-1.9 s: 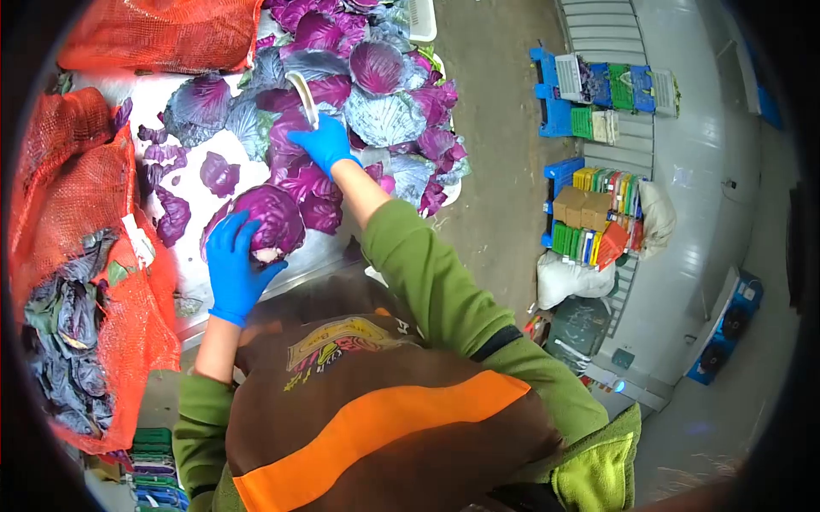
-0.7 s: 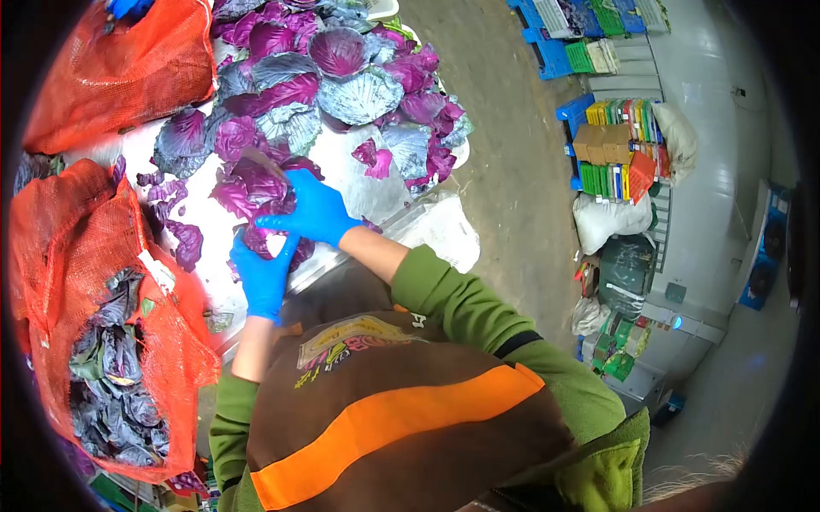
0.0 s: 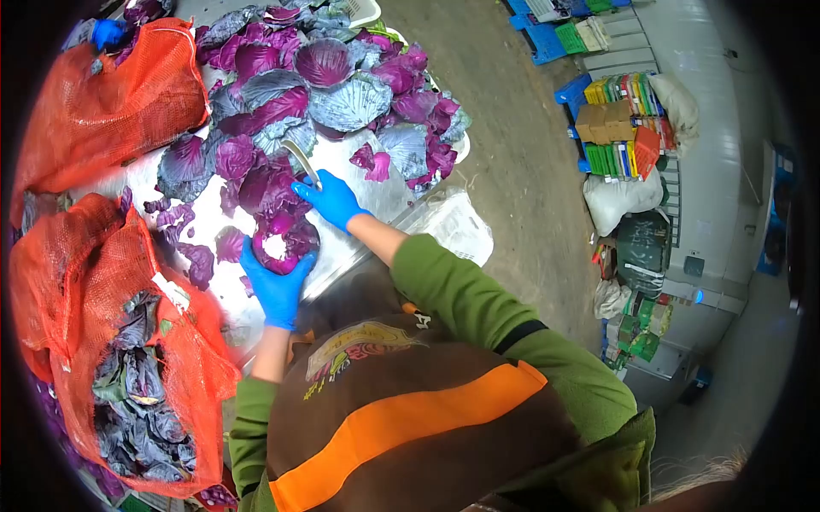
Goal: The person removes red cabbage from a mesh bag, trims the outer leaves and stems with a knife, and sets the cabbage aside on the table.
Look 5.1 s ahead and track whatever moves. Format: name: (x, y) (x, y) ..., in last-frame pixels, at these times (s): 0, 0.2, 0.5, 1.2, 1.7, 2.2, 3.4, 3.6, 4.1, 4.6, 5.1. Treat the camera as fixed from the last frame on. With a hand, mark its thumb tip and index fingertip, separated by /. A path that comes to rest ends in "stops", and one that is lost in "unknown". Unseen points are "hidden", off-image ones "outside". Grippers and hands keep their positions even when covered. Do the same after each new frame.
curved knife: (305, 165) (292, 190) (310, 169) (326, 239) (345, 206) (294, 202) (317, 126) (260, 198) (357, 163) (298, 185) (318, 226)
large red cabbage: (284, 243) (289, 240) (287, 237) (292, 234) (293, 236) (279, 251) (232, 280) (244, 281) (243, 266) (262, 250) (289, 266)
left hand: (309, 256)/(248, 235) (318, 266)/(255, 222) (314, 258)/(257, 225) (324, 247)/(257, 229) (325, 248)/(259, 230) (292, 251)/(245, 239) (262, 286)/(232, 258) (286, 291)/(272, 261) (248, 274)/(261, 241) (221, 302)/(203, 252) (212, 343)/(205, 306)
right hand: (293, 190)/(305, 186) (292, 225)/(307, 205) (308, 192)/(316, 193) (348, 249)/(352, 248) (344, 223)/(353, 213) (294, 224)/(298, 220) (309, 151)/(321, 149) (259, 218)/(270, 228) (351, 118)/(328, 136) (316, 197)/(278, 201) (292, 224)/(264, 230)

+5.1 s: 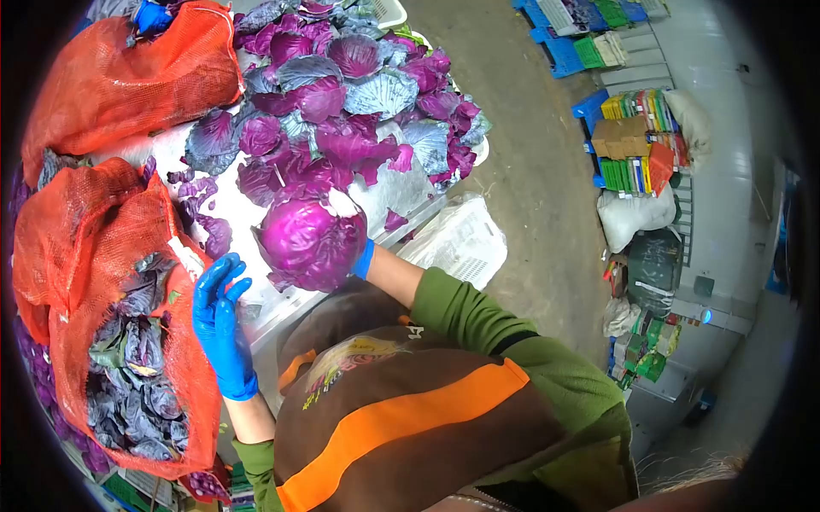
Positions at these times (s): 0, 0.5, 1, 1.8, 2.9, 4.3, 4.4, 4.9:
curved knife: (341, 205) (124, 312) (83, 396) (155, 286) (189, 331) (288, 220) stops
large red cabbage: (309, 242) (153, 374) (95, 408) hidden hidden hidden hidden hidden
small red cabbage: (143, 348) (143, 348) (143, 348) (143, 348) (182, 372) (270, 237) stops
left hand: (225, 297)/(222, 262) (145, 410)/(142, 361) (125, 417)/(78, 389) unknown
right hand: (316, 201)/(288, 204) (161, 372)/(130, 321) (109, 429)/(77, 388) (160, 318)/(163, 299) (182, 328)/(188, 344) (311, 233)/(310, 225) (312, 233)/(311, 226) (316, 237)/(316, 229)

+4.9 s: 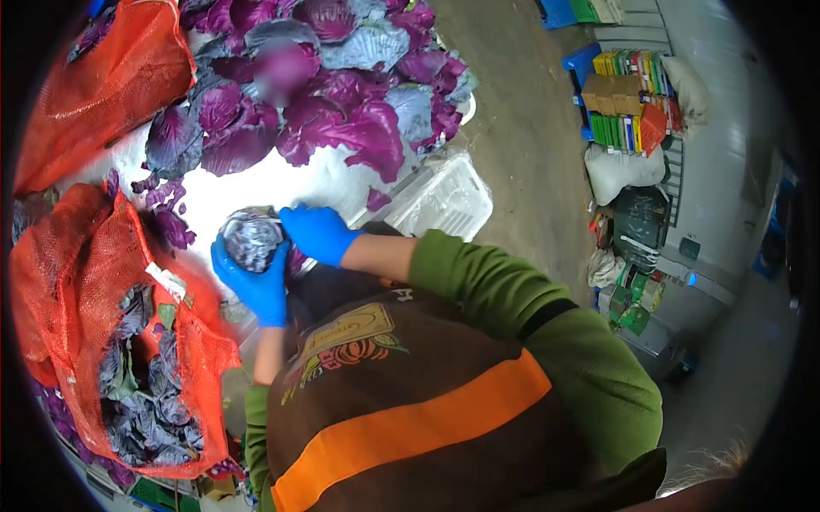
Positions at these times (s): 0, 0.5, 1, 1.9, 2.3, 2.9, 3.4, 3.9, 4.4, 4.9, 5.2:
curved knife: (270, 218) (279, 205) (226, 114) (275, 219) (259, 203) (279, 169) (229, 136) (268, 209) (268, 221) (278, 202) (276, 193)
small red cabbage: (254, 239) (244, 258) (251, 244) (270, 237) (272, 237) (283, 250) (248, 249) (267, 238) (270, 235) (269, 224) (269, 222)
left hand: (283, 250)/(220, 238) (266, 277)/(209, 267) (243, 249)/(217, 245) (276, 236)/(239, 231) (284, 235)/(237, 233) (298, 261)/(249, 231) (241, 253)/(216, 249) (266, 237)/(231, 238) (270, 228)/(232, 235) (271, 217)/(236, 232) (281, 214)/(239, 222)
right hand: (295, 232)/(293, 223) (293, 225)/(295, 216) (207, 143)/(223, 115) (295, 230)/(290, 201) (279, 212)/(278, 187) (280, 186)/(283, 175) (231, 159)/(244, 127) (283, 221)/(278, 201) (293, 231)/(288, 199) (285, 213)/(287, 180) (286, 206)/(291, 178)

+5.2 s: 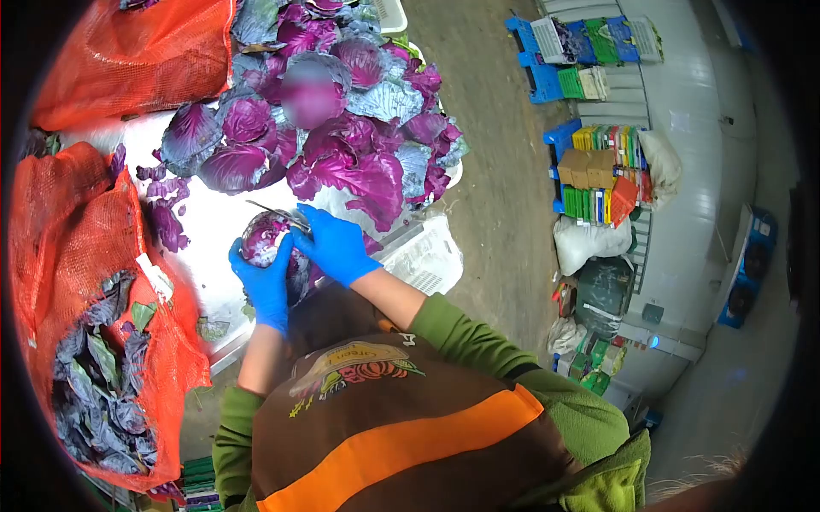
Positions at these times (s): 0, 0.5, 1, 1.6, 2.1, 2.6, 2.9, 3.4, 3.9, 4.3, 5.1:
curved knife: (284, 218) (322, 185) (295, 206) (296, 202) (284, 218) (260, 221) (262, 228) (242, 221) (291, 157) (261, 201) (266, 252)
small red cabbage: (272, 244) (299, 229) (267, 232) (253, 235) (258, 237) (255, 237) (254, 235) (251, 234) (269, 240) (263, 245) (240, 243)
left hand: (285, 239)/(239, 238) (302, 234)/(259, 217) (283, 229)/(243, 213) (276, 248)/(218, 223) (277, 265)/(229, 214) (277, 263)/(227, 213) (274, 263)/(226, 212) (276, 259)/(232, 213) (283, 269)/(247, 215) (274, 275)/(235, 220) (267, 255)/(212, 231)
right hand: (293, 232)/(301, 207) (318, 206)/(324, 201) (293, 241)/(299, 233) (300, 230)/(302, 227) (289, 232)/(288, 221) (282, 236)/(280, 213) (285, 240)/(282, 214) (265, 229)/(263, 199) (298, 184)/(306, 169) (270, 222)/(274, 201) (290, 260)/(291, 252)

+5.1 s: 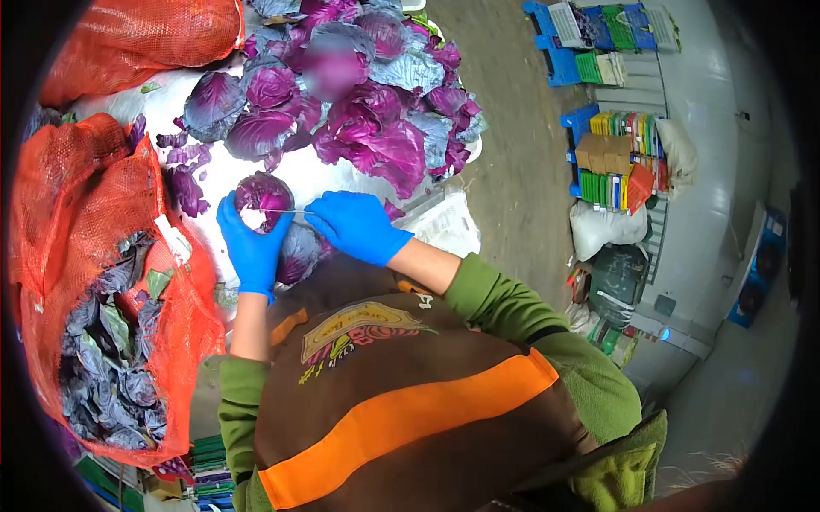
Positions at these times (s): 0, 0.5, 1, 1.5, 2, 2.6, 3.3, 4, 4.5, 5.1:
curved knife: (290, 211) (295, 204) (305, 164) (285, 150) (292, 174) (268, 183) (256, 203) (293, 141) (288, 186) (276, 204)
small red cabbage: (263, 204) (271, 198) (273, 194) (260, 217) (269, 217) (270, 242) (249, 233) (253, 235) (265, 216) (267, 211)
left hand: (289, 215)/(235, 192) (293, 209)/(240, 180) (299, 208)/(247, 176) (285, 234)/(228, 203) (288, 236)/(241, 197) (288, 266)/(253, 231) (266, 265)/(228, 197) (242, 229)/(235, 216) (288, 238)/(241, 195) (288, 232)/(239, 193)
right hand: (314, 219)/(314, 212) (328, 218)/(328, 213) (302, 179)/(309, 148) (284, 182)/(291, 169) (288, 186)/(298, 165) (277, 195)/(286, 193) (260, 228)/(259, 202) (282, 171)/(288, 159) (291, 195)/(291, 180) (294, 216)/(295, 188)

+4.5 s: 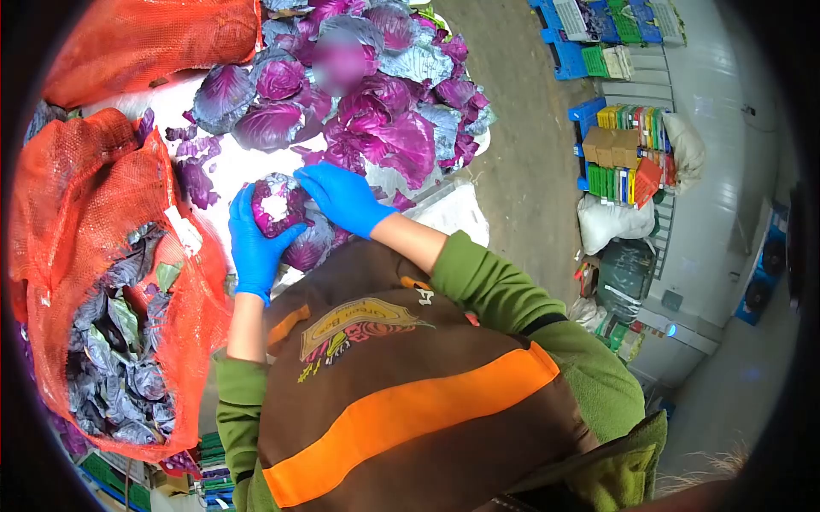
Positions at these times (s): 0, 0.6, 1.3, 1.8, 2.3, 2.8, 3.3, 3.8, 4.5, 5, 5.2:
curved knife: (300, 177) (288, 194) (304, 186) (294, 164) (286, 128) (292, 212) (298, 209) (284, 202) (287, 203) (295, 206) (292, 191)
small red cabbage: (277, 206) (279, 202) (286, 208) (294, 208) (257, 231) (263, 208) (264, 203) (258, 202) (267, 199) (264, 198) (260, 197)
left hand: (300, 228)/(252, 186) (300, 222)/(250, 184) (306, 228)/(258, 191) (315, 231)/(283, 184) (286, 251)/(227, 223) (289, 215)/(235, 187) (289, 209)/(236, 183) (281, 203)/(225, 186) (291, 205)/(238, 181) stops
right hand: (303, 185)/(302, 171) (305, 206)/(307, 179) (295, 193)/(302, 172) (317, 176)/(319, 170) (287, 158)/(297, 141) (316, 224)/(314, 216) (325, 224)/(328, 220) (311, 216)/(311, 209) (307, 216)/(311, 212) (317, 215)/(319, 209) (316, 195)/(319, 194)

